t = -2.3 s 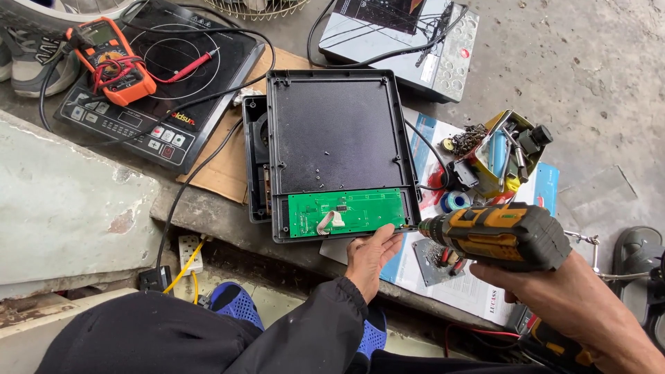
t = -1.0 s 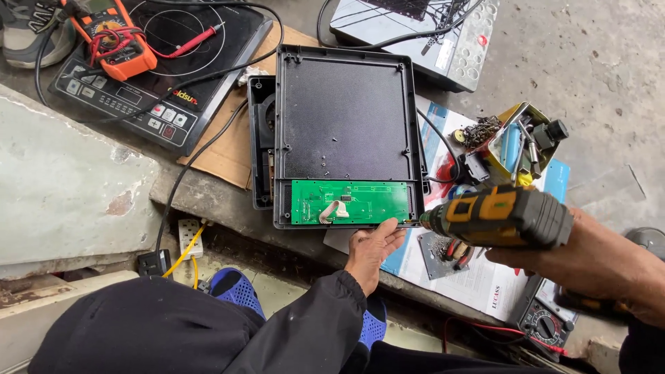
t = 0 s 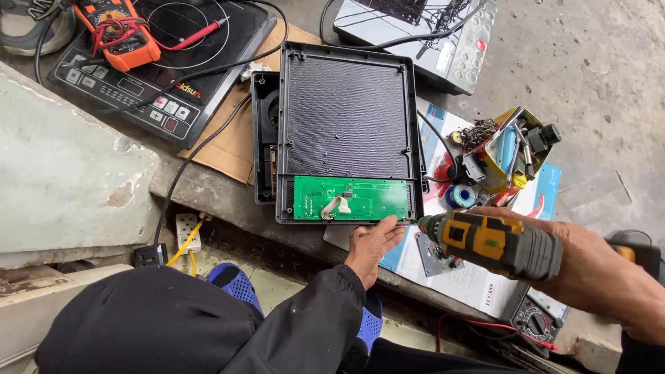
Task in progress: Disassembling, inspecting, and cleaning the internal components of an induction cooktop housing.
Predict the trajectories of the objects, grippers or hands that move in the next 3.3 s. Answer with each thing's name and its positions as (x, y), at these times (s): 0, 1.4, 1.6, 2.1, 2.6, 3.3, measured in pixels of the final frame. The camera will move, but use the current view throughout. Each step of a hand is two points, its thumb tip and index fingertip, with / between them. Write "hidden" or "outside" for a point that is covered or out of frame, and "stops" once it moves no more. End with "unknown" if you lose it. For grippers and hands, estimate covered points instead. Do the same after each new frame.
yellow and black cordless drill: (492, 241) (510, 226) (599, 244) outside outside (646, 262)
left hand: (392, 220)/(394, 227) (395, 220)/(399, 226) (396, 219)/(397, 227) (384, 220)/(385, 227) (387, 219)/(388, 224) (372, 219)/(372, 224)
right hand: (513, 271)/(490, 226) (523, 268)/(517, 243) (564, 288)/(563, 266) (537, 320)/(553, 316) (528, 269)/(531, 265) (519, 249)/(507, 246)

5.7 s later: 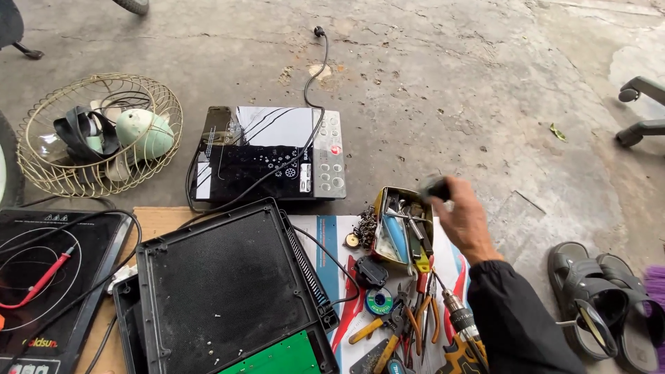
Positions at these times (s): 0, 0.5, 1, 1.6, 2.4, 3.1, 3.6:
black cylindrical lens piece: (435, 189) (448, 215) (462, 242) stops
L-shaped metal socket wrench: (412, 224) (412, 224) (400, 216) (402, 213) (441, 236) hidden hidden
right hand: (426, 206)/(433, 185) (430, 229)/(436, 220) (411, 225)/(416, 231) (416, 228)/(418, 230) (434, 238)/(438, 225) (426, 231)/(424, 220) (414, 263)/(405, 235)

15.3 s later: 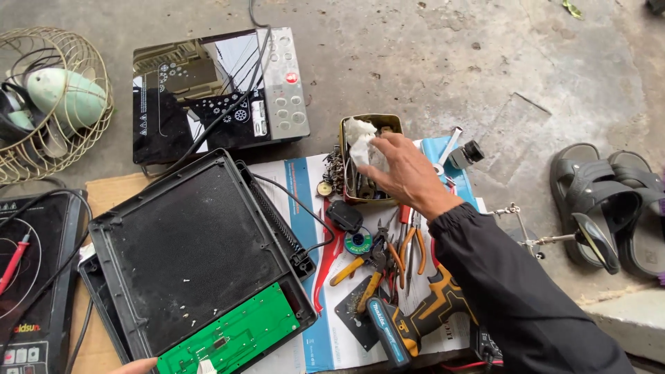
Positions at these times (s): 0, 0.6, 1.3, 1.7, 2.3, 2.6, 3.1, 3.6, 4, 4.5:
blue-handled screwdriver: hidden hidden hidden (416, 219) outside outside (281, 360) (258, 364) (292, 303) (288, 306)
crumpled white tissue: (363, 143) (354, 172) stops
right hand: (362, 166)/(372, 138) (387, 181)/(382, 178) (398, 233)/(400, 234) (444, 221)/(447, 223) outside outside (272, 364)/(276, 369) (275, 348)/(267, 330) (263, 361)/(262, 335) (268, 337)/(273, 326)

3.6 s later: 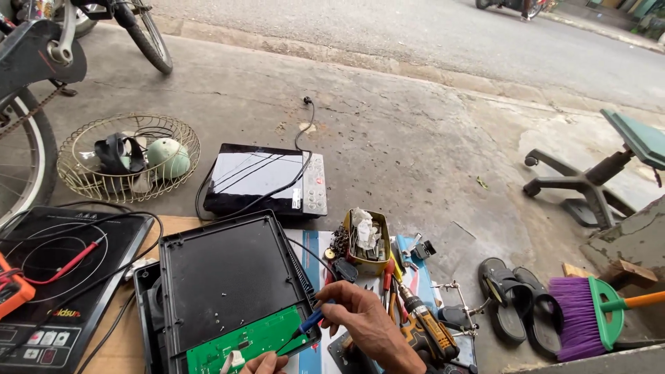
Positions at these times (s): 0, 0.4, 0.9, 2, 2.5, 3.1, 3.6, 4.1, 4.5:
blue-handled screwdriver: (310, 322) (310, 318) (309, 317) (307, 313) (300, 321) (320, 289) (329, 312) (329, 318) (328, 319)
right hand: (325, 308)/(317, 300) (322, 309)/(316, 300) (321, 301)/(319, 301) (322, 301)/(315, 298) (302, 320)/(294, 309) (321, 296)/(321, 286) (326, 315)/(328, 309) (327, 319)/(329, 312) (328, 321)/(330, 313)

